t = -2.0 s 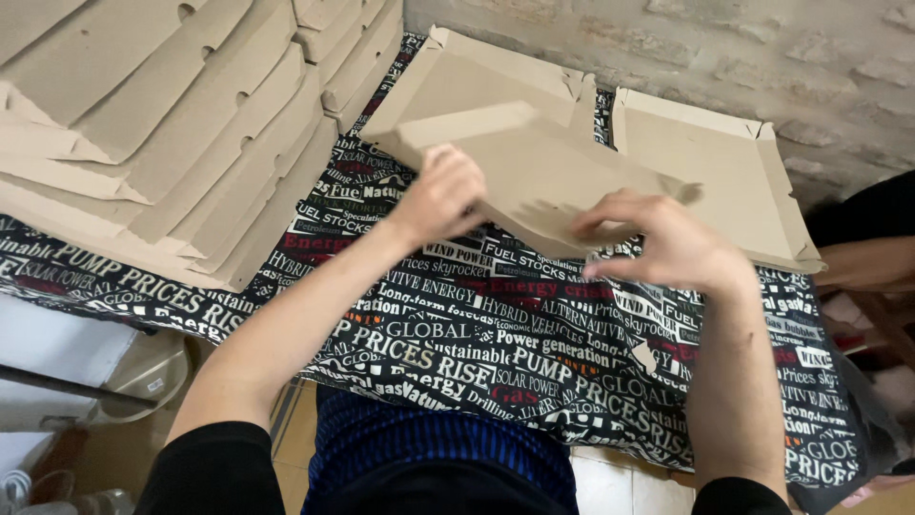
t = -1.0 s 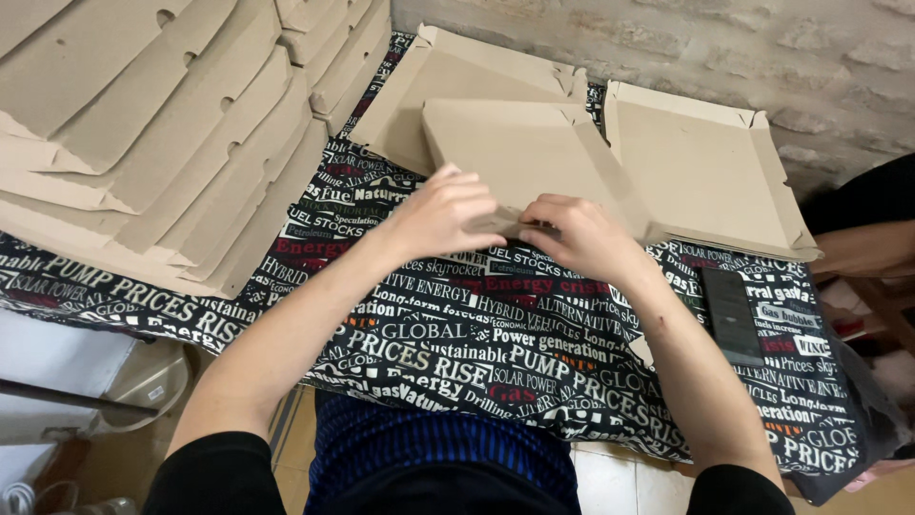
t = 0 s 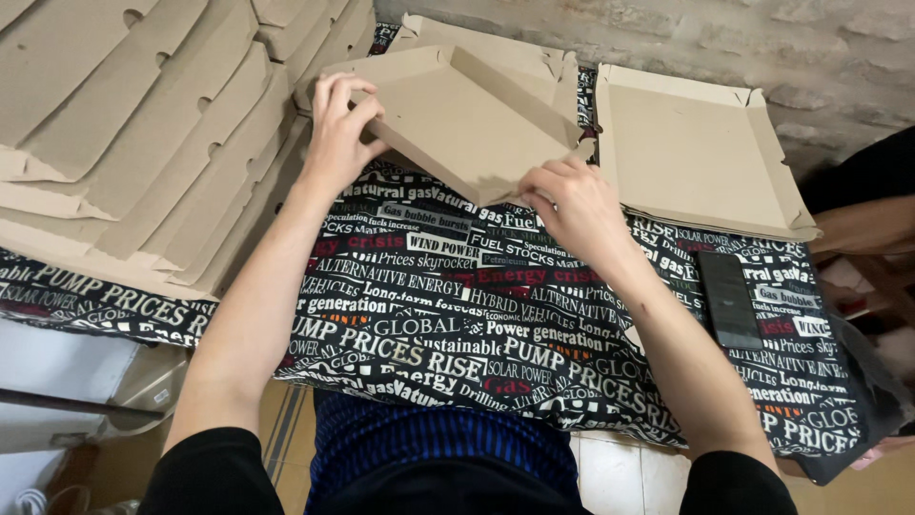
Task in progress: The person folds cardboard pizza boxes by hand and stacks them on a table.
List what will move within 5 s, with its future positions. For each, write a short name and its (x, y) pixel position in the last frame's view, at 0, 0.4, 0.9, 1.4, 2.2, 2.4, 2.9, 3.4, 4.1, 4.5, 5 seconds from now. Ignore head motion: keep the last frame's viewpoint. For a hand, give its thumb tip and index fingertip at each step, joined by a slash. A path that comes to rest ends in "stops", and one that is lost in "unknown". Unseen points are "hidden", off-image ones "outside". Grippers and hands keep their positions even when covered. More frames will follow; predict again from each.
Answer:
cardboard pizza box base: (450, 120) (473, 127) (499, 139) (498, 134) (504, 138) (505, 138) (507, 138) (503, 138) (507, 156) (510, 142) (510, 140)
left hand: (394, 140)/(379, 123) (494, 205)/(472, 207) (468, 203)/(461, 204) (460, 201)/(452, 201) (501, 227)/(490, 206) (506, 237)/(485, 208) (492, 233)/(487, 201) (492, 221)/(486, 196) (468, 197)/(486, 194) (473, 201)/(450, 156) (475, 198)/(465, 199)
right hand: (526, 193)/(525, 196) (503, 195)/(501, 191) (498, 199)/(491, 195) (505, 191)/(501, 189) (499, 206)/(493, 201) (498, 214)/(495, 203) (494, 206)/(497, 195) (499, 209)/(497, 192) (527, 261)/(522, 227) (555, 206)/(549, 200) (529, 195)/(523, 197)

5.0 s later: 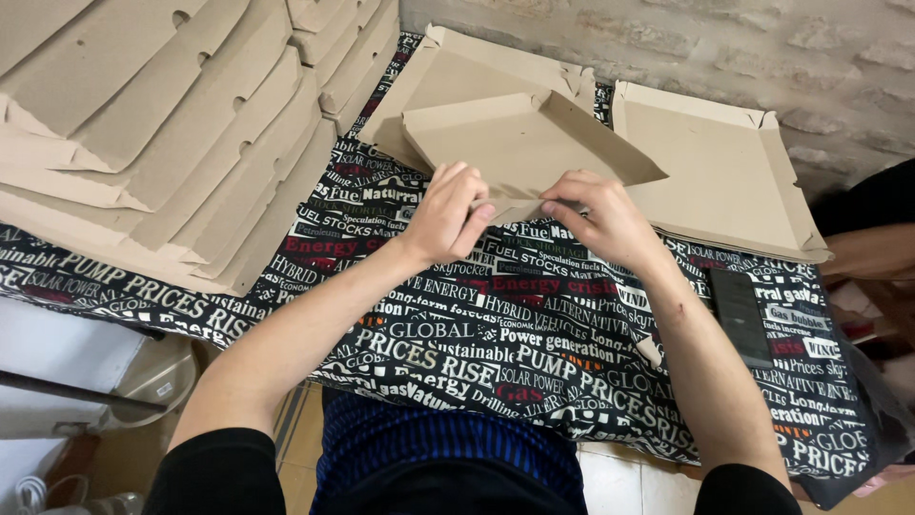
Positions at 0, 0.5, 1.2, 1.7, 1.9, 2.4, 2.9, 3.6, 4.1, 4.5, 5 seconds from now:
cardboard pizza box base: (529, 152) (525, 153) (518, 141) (489, 167) (484, 182) (483, 191) (487, 193) (474, 220) stops
cardboard pizza box lid: (712, 170) (712, 170) (712, 170) (712, 170) (712, 170) (707, 165) (713, 104) (529, 158) (527, 156) (523, 163) (513, 154)
left hand: (493, 207)/(483, 208) (509, 229)/(507, 214) (470, 211)/(478, 186) (469, 240)/(479, 235) (477, 270)/(482, 269) (503, 287)/(501, 272) (517, 254)/(501, 242) (512, 227)/(508, 203) (512, 227)/(494, 208) (500, 220)/(516, 208) (524, 258)/(501, 210)
right hand: (546, 206)/(540, 208) (535, 223)/(530, 225) (549, 231)/(544, 213) (552, 206)/(540, 195) (643, 222)/(637, 195) (672, 225)/(658, 219) (721, 119)/(732, 115) (534, 218)/(529, 221) (557, 231)/(553, 217) (536, 242)/(531, 226) (556, 227)/(549, 223)

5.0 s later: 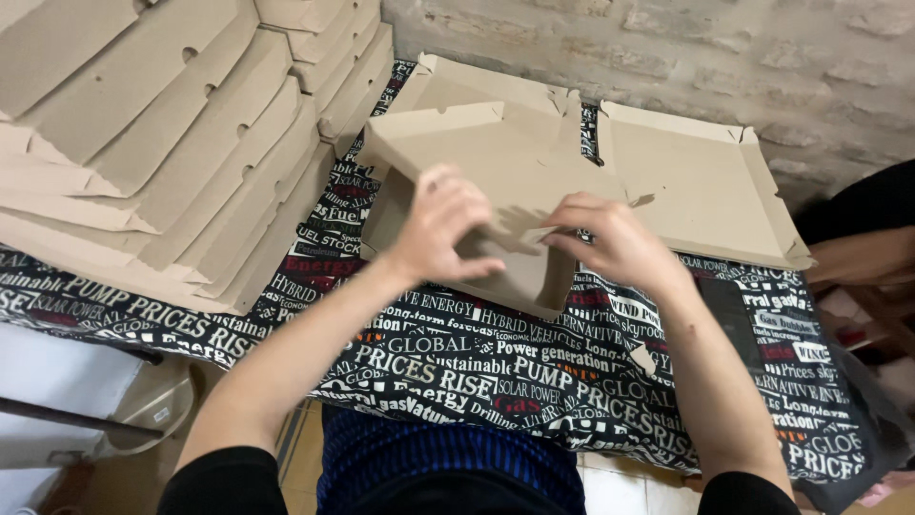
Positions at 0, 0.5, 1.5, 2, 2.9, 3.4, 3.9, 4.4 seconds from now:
cardboard pizza box lid: (500, 169) (522, 175) (508, 171) (516, 168) (522, 186) (513, 168) stops
left hand: (518, 270)/(495, 225) (513, 260)/(510, 235) (506, 262)/(506, 254) (497, 248)/(499, 248) (452, 205)/(458, 208) (525, 275)/(503, 241) (503, 240)/(498, 230) (509, 254)/(506, 238)
right hand: (548, 240)/(540, 236) (529, 251)/(524, 253) (513, 256)/(515, 270) (501, 256)/(504, 260) (555, 288)/(533, 237) (538, 240)/(535, 239) (526, 239)/(524, 236) (516, 257)/(508, 246)

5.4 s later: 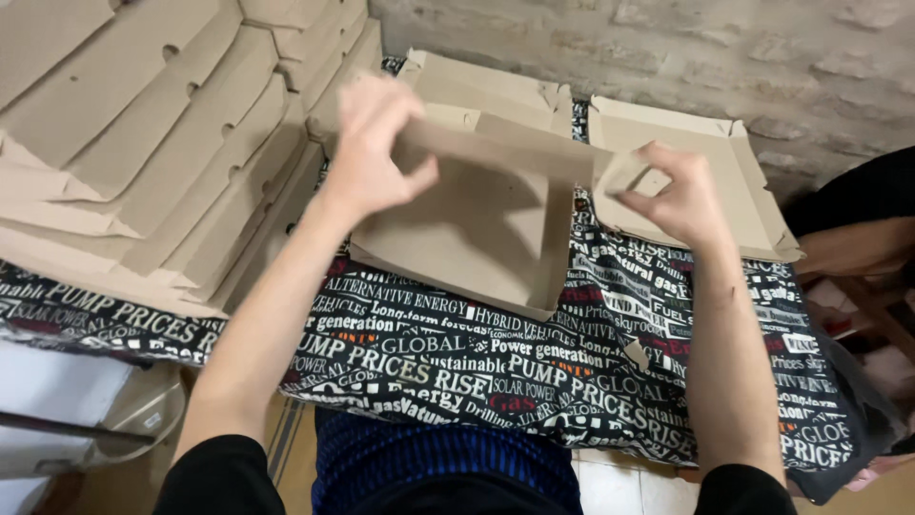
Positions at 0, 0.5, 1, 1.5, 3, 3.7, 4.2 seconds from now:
cardboard pizza box lid: (493, 143) (520, 104) (476, 175) (477, 213) (480, 206) (506, 106) outside
left hand: (432, 158)/(416, 126) (411, 73)/(395, 49) (394, 153)/(391, 137) (396, 207)/(397, 167) (411, 188)/(382, 163) (371, 141)/(398, 141) (333, 93)/(319, 78)
right hand: (610, 193)/(614, 171) (625, 143)/(643, 126) (558, 203)/(577, 184) (557, 266)/(587, 229) (572, 276)/(590, 241) (570, 191)/(564, 189) (632, 151)/(590, 146)

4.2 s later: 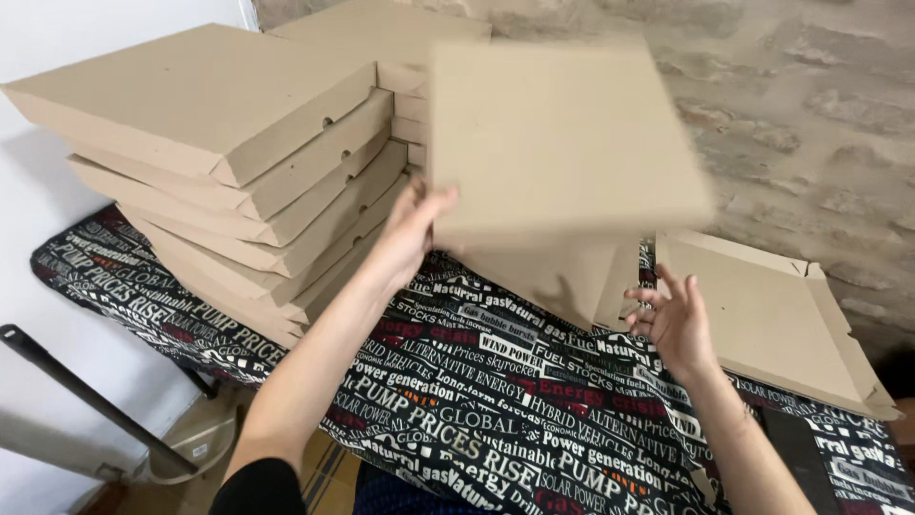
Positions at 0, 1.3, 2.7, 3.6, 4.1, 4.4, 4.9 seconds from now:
second cardboard pizza box base: (550, 272) (540, 239) (538, 266) (580, 276) (589, 280) (588, 284) (584, 277)
left hand: (447, 192)/(436, 180) (554, 304)/(566, 282) (566, 339)/(537, 339) (526, 309)/(526, 310) (546, 325)/(532, 325) (555, 341)/(550, 315) (536, 307)/(534, 286)
right hand: (697, 272)/(656, 263) (590, 310)/(590, 309) (580, 337)/(591, 306) (623, 374)/(617, 329) (608, 321)/(604, 318) (589, 335)/(585, 334) (617, 340)/(615, 335)

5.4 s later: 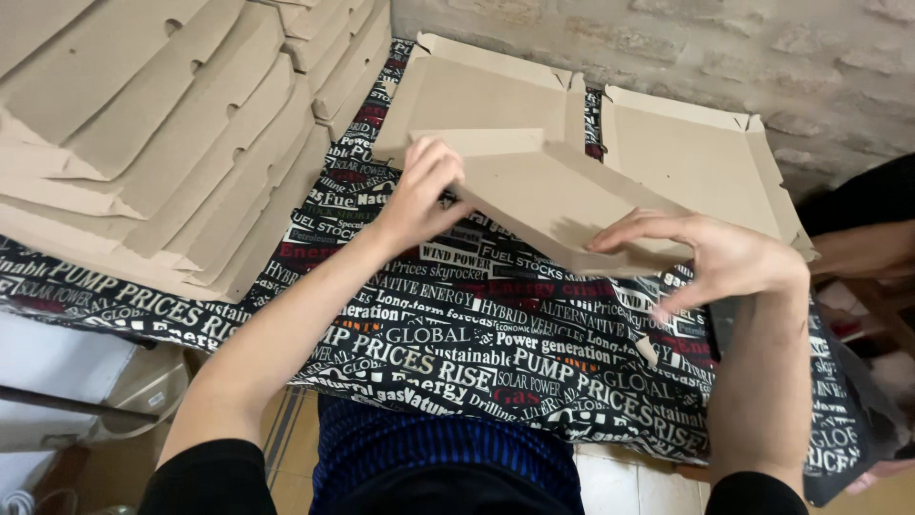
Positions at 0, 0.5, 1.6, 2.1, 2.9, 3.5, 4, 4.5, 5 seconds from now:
second cardboard pizza box base: (558, 197) (544, 176) (540, 184) (541, 212) (521, 164) (528, 171) (494, 177) (496, 182) (496, 185)
left hand: (483, 201)/(461, 191) (495, 229)/(487, 231) (510, 261)/(503, 236) (499, 237)/(508, 229) (504, 229)/(486, 230) (502, 245)/(501, 229) (407, 218)/(412, 218) (476, 257)/(475, 254) (474, 263)/(473, 257)
right hand: (658, 324)/(597, 247) (563, 219)/(557, 218) (529, 245)/(523, 243) (515, 265)/(504, 246) (547, 224)/(540, 219) (524, 249)/(523, 234) (642, 231)/(633, 199) (647, 239)/(647, 221) (641, 226)/(643, 218)

